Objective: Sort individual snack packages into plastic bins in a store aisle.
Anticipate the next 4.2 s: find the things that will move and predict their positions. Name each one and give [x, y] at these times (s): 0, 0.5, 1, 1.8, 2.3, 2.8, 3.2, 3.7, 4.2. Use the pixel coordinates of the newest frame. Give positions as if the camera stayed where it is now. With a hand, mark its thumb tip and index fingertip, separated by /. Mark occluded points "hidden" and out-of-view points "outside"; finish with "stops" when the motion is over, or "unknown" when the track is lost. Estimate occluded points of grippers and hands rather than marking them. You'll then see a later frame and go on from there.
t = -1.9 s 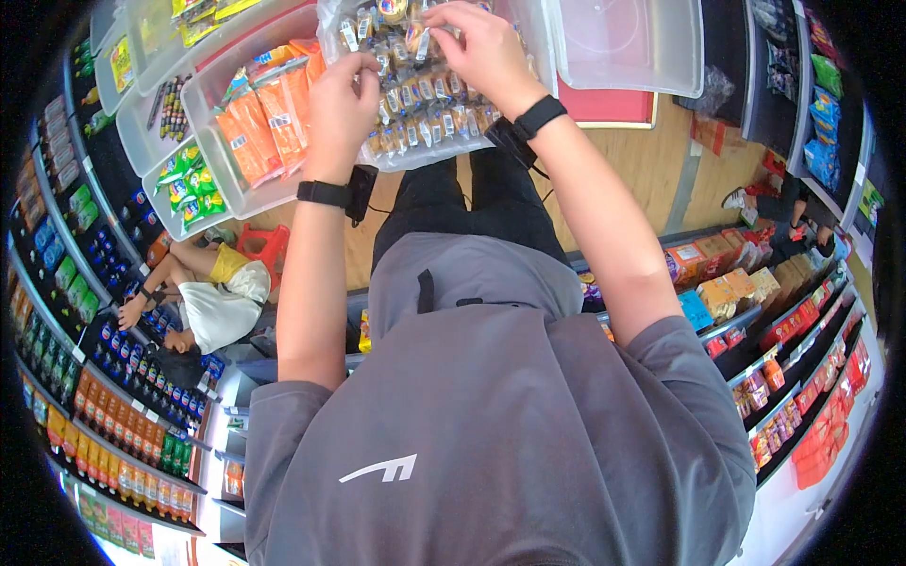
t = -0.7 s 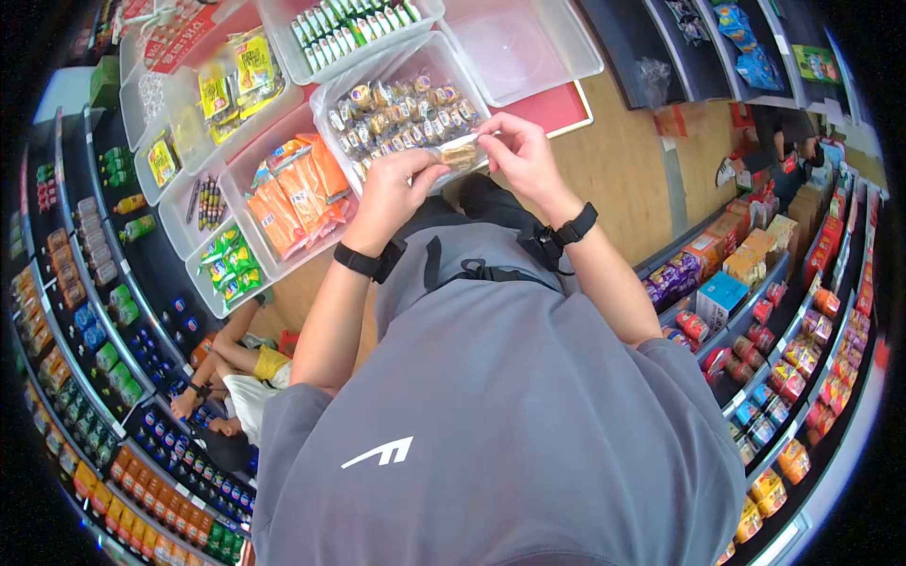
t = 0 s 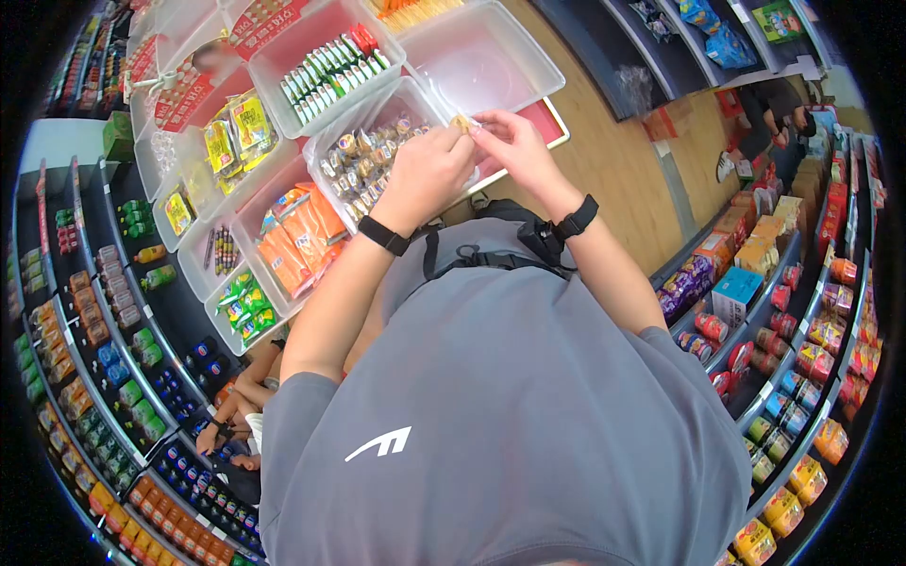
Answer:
small round biscuit in clear wrapper: [463, 126] [499, 92] [520, 94] [544, 103] [548, 100] [546, 89] [555, 71] [568, 75] [567, 72]
left hand: [474, 152]/[467, 151] [517, 115]/[510, 115] [505, 96]/[499, 87] [515, 117]/[517, 111] [515, 111]/[521, 106] [519, 100]/[518, 99] [534, 90]/[533, 79] [543, 89]/[546, 86] [542, 84]/[539, 86]
right hand: [473, 129]/[468, 122] [512, 97]/[513, 96] [533, 89]/[531, 90] [567, 94]/[568, 92] [571, 89]/[571, 88] [568, 76]/[569, 76] [583, 71]/[574, 63] [591, 73]/[592, 70] [586, 68]/[592, 67]

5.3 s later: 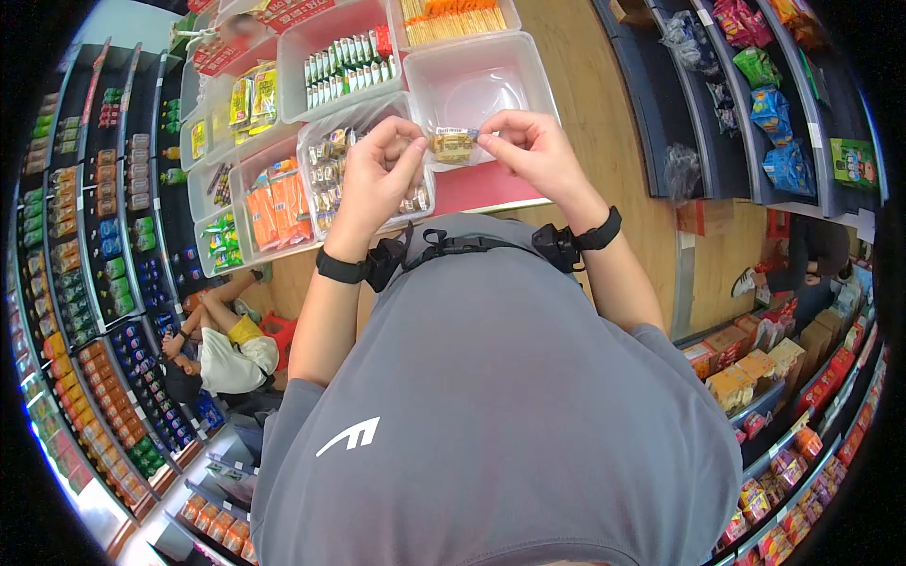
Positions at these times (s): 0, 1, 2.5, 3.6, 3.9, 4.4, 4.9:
small round biscuit in clear wrapper: [452, 144] [466, 149] [463, 134] [458, 127] [457, 132] [456, 140] [453, 140]
left hand: [422, 145]/[425, 144] [451, 137]/[440, 118] [438, 136]/[437, 145] [430, 145]/[430, 133] [429, 141]/[431, 139] [423, 146]/[423, 147] [423, 148]/[423, 148]
right hand: [484, 143]/[478, 139] [481, 134]/[474, 131] [485, 123]/[481, 125] [487, 135]/[478, 122] [484, 131]/[481, 129] [484, 138]/[487, 138] [482, 139]/[478, 141]

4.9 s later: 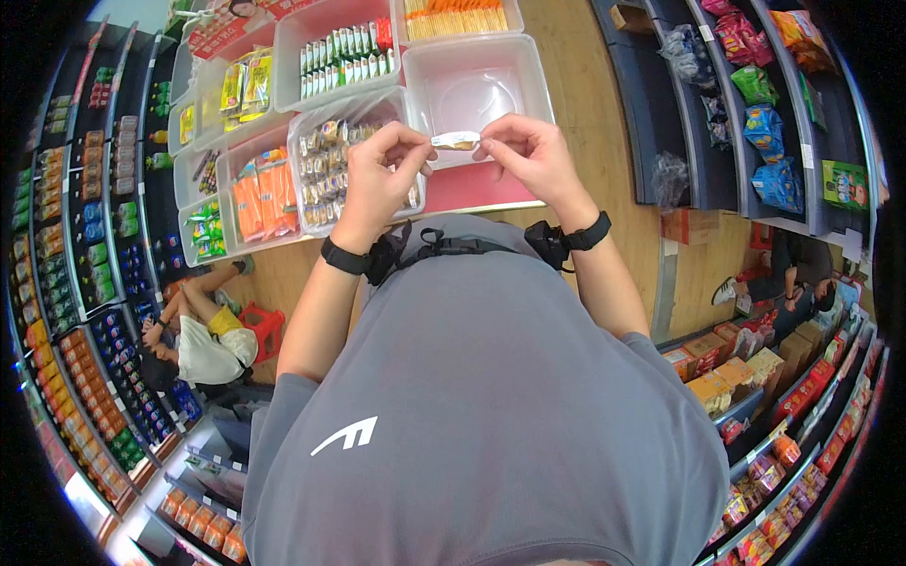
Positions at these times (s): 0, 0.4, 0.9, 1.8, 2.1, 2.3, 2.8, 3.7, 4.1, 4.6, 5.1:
small round biscuit in clear wrapper: [456, 141] [454, 135] [449, 139] [449, 141] [446, 139] [441, 135] [434, 144] [344, 177] [320, 203] [286, 207] [272, 207]
left hand: [424, 148]/[424, 148] [424, 149]/[424, 141] [418, 151]/[415, 145] [421, 146]/[405, 137] [418, 153]/[415, 142] [410, 152]/[413, 138] [405, 147]/[405, 148] [324, 174]/[325, 182] [302, 198]/[301, 206] [268, 215]/[275, 209] [264, 218]/[262, 209]
right hand: [486, 142]/[481, 144] [479, 135]/[477, 122] [475, 143]/[478, 140] [476, 141]/[480, 140] [475, 141]/[468, 134] [476, 140]/[464, 129] [460, 136]/[461, 135] [359, 166]/[366, 174] [336, 194]/[340, 198] [301, 206]/[300, 201] [288, 223]/[287, 201]

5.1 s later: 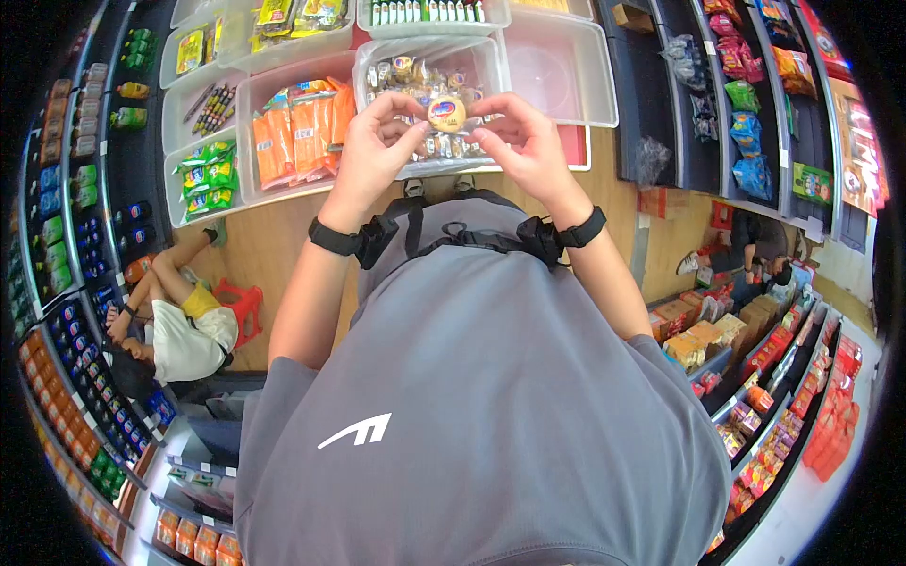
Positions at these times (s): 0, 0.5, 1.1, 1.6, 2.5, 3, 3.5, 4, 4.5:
small round biscuit in clear wrapper: [447, 113] [451, 119] [447, 136] [414, 107] [400, 89] stops
left hand: [427, 125]/[422, 114] [431, 135]/[422, 111] [449, 145]/[440, 138] [412, 120]/[398, 120] [402, 94]/[385, 97] [403, 93]/[388, 100] [403, 98]/[387, 103] [399, 102]/[384, 106] [399, 103]/[390, 100]
right hand: [477, 135]/[476, 110] [467, 133]/[464, 108] [465, 140]/[456, 122] [426, 101]/[424, 98] [414, 98]/[410, 87] [415, 99]/[410, 78] [412, 101]/[411, 79] [409, 102]/[409, 83] [413, 104]/[412, 87]

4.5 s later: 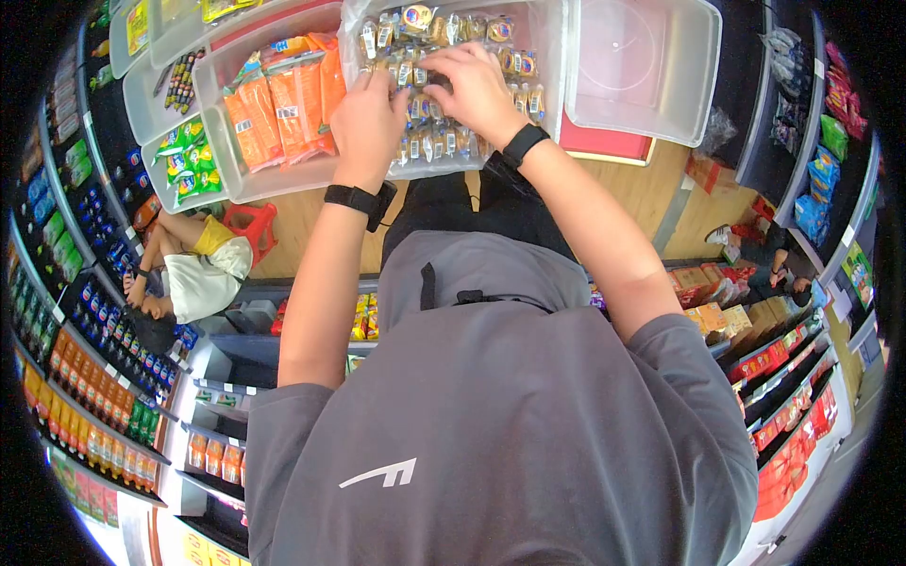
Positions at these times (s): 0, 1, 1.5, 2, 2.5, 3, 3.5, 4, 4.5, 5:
small round biscuit in clear wrapper: hidden [451, 62] [446, 63] [448, 59] [461, 51] [487, 68] [459, 139] [486, 226] [541, 274] [600, 326]
left hand: [406, 93]/[391, 88] [414, 74]/[416, 60] [413, 71]/[417, 60] [412, 73]/[417, 59] [416, 72]/[418, 55] [411, 89]/[412, 75] [449, 153]/[443, 127] [466, 233]/[480, 223] [529, 292]/[533, 266] [589, 330]/[591, 318]
right hand: [427, 90]/[427, 63] [453, 76]/[458, 46] [442, 76]/[456, 44] [448, 69]/[458, 44] [463, 62]/[479, 38] [485, 84]/[499, 60] [465, 159]/[465, 118] [509, 218]/[493, 211] [550, 274]/[545, 248] [610, 333]/[613, 321]

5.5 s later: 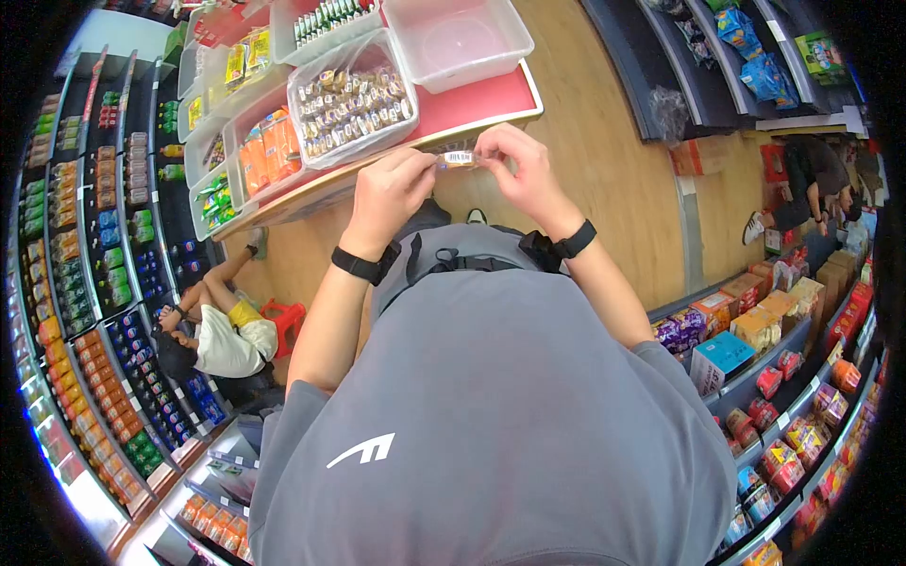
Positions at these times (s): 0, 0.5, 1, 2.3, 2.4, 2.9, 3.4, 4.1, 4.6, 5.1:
small round biscuit in clear wrapper: [457, 157] [482, 160] [489, 150] [464, 122] [465, 122] [465, 124] [424, 108] [335, 86] [302, 91] [298, 91]
left hand: [429, 168]/[430, 160] [451, 165]/[452, 159] [456, 154]/[457, 146] [428, 126]/[431, 126] [428, 126]/[431, 124] [432, 124]/[434, 122] [397, 113]/[394, 110] [317, 84]/[315, 85] [288, 91]/[288, 92] [286, 95]/[286, 93]
right hand: [487, 158]/[486, 154] [508, 161]/[513, 156] [516, 152]/[522, 148] [495, 122]/[498, 127] [497, 123]/[499, 127] [497, 127]/[498, 128] [450, 108]/[453, 112] [353, 78]/[357, 86] [313, 79]/[322, 87] [307, 79]/[318, 86]

